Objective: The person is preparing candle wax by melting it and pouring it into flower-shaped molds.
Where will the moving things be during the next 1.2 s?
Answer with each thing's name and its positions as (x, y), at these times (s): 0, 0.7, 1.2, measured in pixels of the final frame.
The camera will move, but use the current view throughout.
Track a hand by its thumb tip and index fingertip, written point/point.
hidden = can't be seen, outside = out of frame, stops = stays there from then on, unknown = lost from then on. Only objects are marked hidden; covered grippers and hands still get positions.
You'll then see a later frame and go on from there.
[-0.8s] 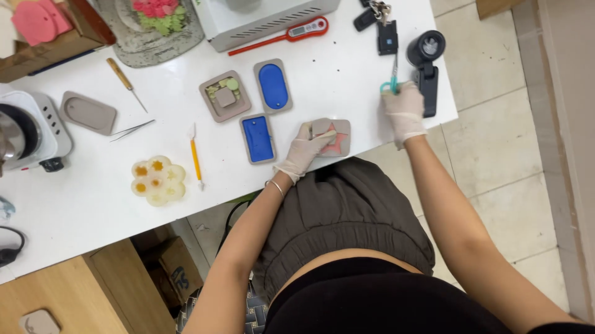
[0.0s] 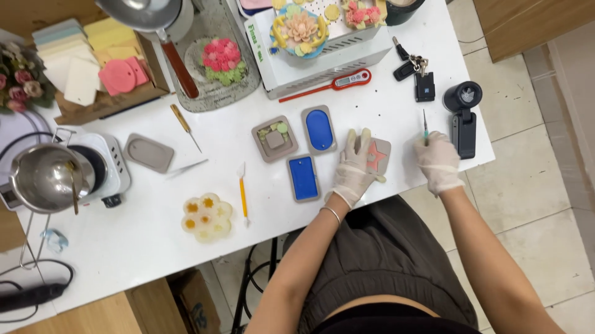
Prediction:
small teal-handled scissors: (426, 134) outside hidden
gray square mold with pink star: (373, 156) (344, 130) (350, 112)
left hand: (384, 183)/(366, 130) (361, 152)/(317, 114) (367, 128)/(328, 102)
right hand: (420, 139)/(428, 143) outside (349, 17)/(348, 12)

